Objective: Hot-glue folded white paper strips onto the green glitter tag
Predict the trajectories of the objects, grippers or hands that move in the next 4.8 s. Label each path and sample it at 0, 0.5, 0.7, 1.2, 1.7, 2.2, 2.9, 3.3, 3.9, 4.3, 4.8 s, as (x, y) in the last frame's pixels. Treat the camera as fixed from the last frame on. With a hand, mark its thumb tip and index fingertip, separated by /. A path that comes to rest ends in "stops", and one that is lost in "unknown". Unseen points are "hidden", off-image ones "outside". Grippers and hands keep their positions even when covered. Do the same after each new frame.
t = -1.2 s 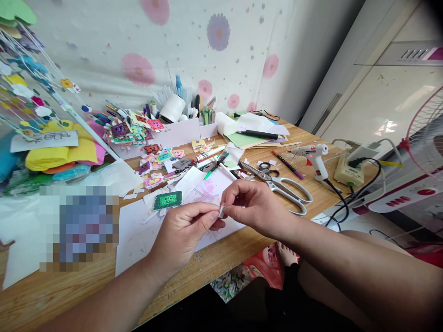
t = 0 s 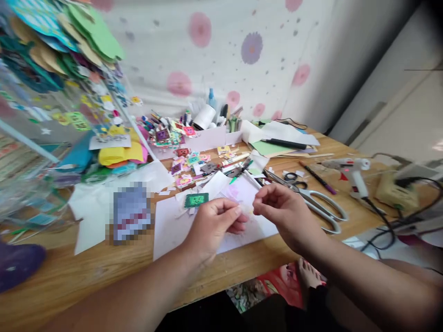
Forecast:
green glitter tag: (197, 199) (197, 199) (197, 199) (197, 199) (199, 200) (201, 203) (236, 208) (234, 208) (238, 213) (240, 213) (243, 217)
left hand: (246, 208)/(242, 213) (251, 211)/(248, 215) (250, 210)/(246, 212) (237, 204)/(234, 204) (201, 201)/(202, 183) (201, 204)/(201, 199) (238, 209)/(240, 209) (234, 207)/(237, 209) (242, 214)/(246, 215) (245, 214)/(245, 216) (248, 220)/(244, 222)
right hand: (252, 205)/(260, 200) (248, 211)/(252, 213) (250, 208)/(253, 212) (252, 209)/(254, 213) (254, 205)/(259, 209) (254, 205)/(258, 210) (262, 209)/(259, 208) (258, 214)/(253, 216) (264, 214)/(264, 220) (265, 213)/(261, 216) (263, 210)/(262, 216)

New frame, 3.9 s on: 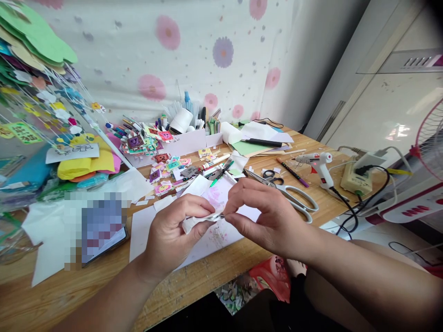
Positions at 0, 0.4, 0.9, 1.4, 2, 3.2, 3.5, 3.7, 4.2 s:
green glitter tag: (208, 219) (210, 218) (213, 221) (216, 221) (217, 219) (222, 224) (223, 227) (222, 227) (226, 228)
folded white paper strip: (217, 216) (220, 215) (219, 217) (221, 213) (220, 214) (225, 209) (223, 216) stops
left hand: (212, 219)/(213, 220) (215, 219)/(213, 220) (218, 224)/(212, 228) (213, 231)/(217, 218) (216, 226)/(220, 227) (215, 219)/(222, 217) (217, 222)/(225, 221) (217, 222)/(225, 220) (217, 226)/(227, 224)
right hand: (230, 217)/(228, 223) (232, 215)/(227, 219) (230, 213)/(227, 219) (231, 210)/(228, 215) (231, 211)/(227, 214) (249, 198)/(252, 201) (229, 212)/(229, 216) (227, 213)/(225, 217) (230, 213)/(228, 213)

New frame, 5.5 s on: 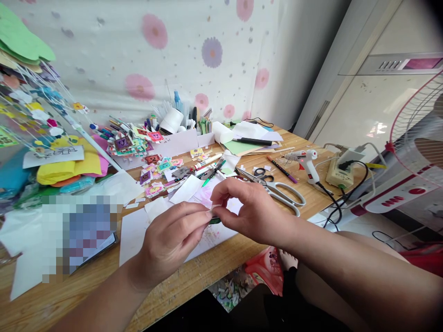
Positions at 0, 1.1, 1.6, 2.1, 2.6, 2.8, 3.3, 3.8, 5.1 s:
green glitter tag: (214, 220) (207, 221) (207, 211) (204, 207) (205, 210) (205, 211) (206, 214) (196, 219) (194, 224)
folded white paper strip: (211, 211) (207, 206) (205, 202) (203, 201) (205, 205) (205, 205) (205, 207) (199, 208) (205, 217)
white hot glue gun: (306, 160) (306, 160) (304, 157) (275, 204) (261, 214) (259, 215) (259, 218) (259, 215) (280, 238)
left hand: (202, 223)/(212, 219) (199, 219)/(204, 217) (195, 212)/(201, 210) (191, 212)/(201, 209) (194, 215)/(205, 212) (195, 216)/(207, 214) (197, 215)/(202, 215) (191, 216)/(183, 208) (196, 226)/(190, 235)
right hand: (220, 210)/(217, 210) (293, 166)/(293, 169) (302, 167)/(310, 170) (265, 224)/(263, 221) (253, 225)/(256, 230) (254, 225)/(261, 232) (255, 229)/(269, 237) (255, 233)/(264, 232) (271, 247)/(277, 261)

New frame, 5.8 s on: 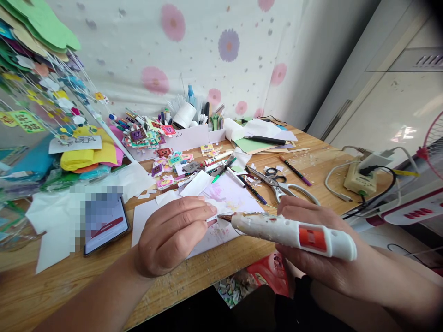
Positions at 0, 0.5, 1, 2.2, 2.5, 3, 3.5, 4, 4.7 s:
green glitter tag: (209, 219) (210, 220) (219, 233) (228, 223) (238, 212) (199, 199) (163, 196) (158, 206) (180, 210)
folded white paper strip: hidden hidden hidden hidden hidden (189, 236) (189, 236) (189, 236) (199, 214)
white hot glue gun: (293, 235) (288, 257) (275, 194) (257, 185) (272, 179) (259, 189) (211, 222) (206, 223) (242, 221)
left hand: (204, 229)/(206, 234) (210, 223)/(208, 237) (211, 214)/(202, 212) (216, 200)/(219, 205) (215, 211)/(220, 195) (194, 202)/(196, 200) (154, 203)/(153, 203) (154, 208)/(157, 207) (170, 212)/(175, 211)
right hand: (284, 243)/(291, 256) (280, 250)/(295, 261) (249, 217)/(252, 207) (235, 206)/(242, 192) (249, 196)/(255, 185) (245, 201)/(247, 205) (210, 242)/(207, 240) (204, 241)/(206, 238) (231, 236)/(229, 238)

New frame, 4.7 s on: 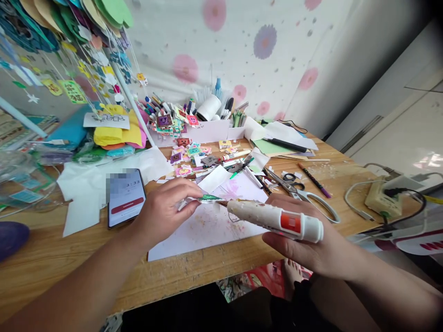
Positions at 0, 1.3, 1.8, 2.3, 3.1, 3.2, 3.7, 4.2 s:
green glitter tag: (206, 198) (202, 210) (201, 216) (198, 201) (196, 209) (196, 210) (192, 210) (199, 201)
folded white paper strip: (222, 206) (206, 208) (207, 213) (205, 209) (205, 208) (205, 209) (200, 209) hidden
white hot glue gun: (276, 219) (267, 225) (268, 227) (280, 224) (276, 224) (276, 225) (269, 235) (341, 174)
left hand: (197, 199)/(202, 199) (206, 209)/(209, 211) (200, 212)/(205, 221) (198, 202)/(200, 203) (205, 211)/(208, 207) (204, 210)/(209, 208) (199, 207)/(201, 212) (199, 201)/(201, 200)
right hand: (263, 232)/(260, 233) (259, 239)/(273, 246) (259, 244)/(267, 250) (266, 246)/(275, 252) (263, 244)/(283, 253) (261, 243)/(280, 251) (260, 246)/(275, 257) (312, 187)/(312, 186)

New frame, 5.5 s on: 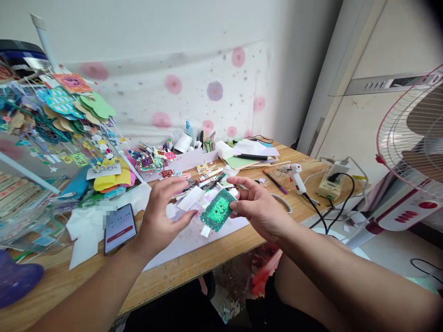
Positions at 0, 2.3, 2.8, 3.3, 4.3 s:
green glitter tag: (218, 210) (188, 230) stops
green and black marker: hidden (215, 189) (225, 156) (221, 191) (215, 205)
right hand: (229, 206)/(228, 183) (222, 182)/(217, 183) (229, 162)/(227, 160) (211, 197)/(217, 195) (206, 203)/(213, 209)

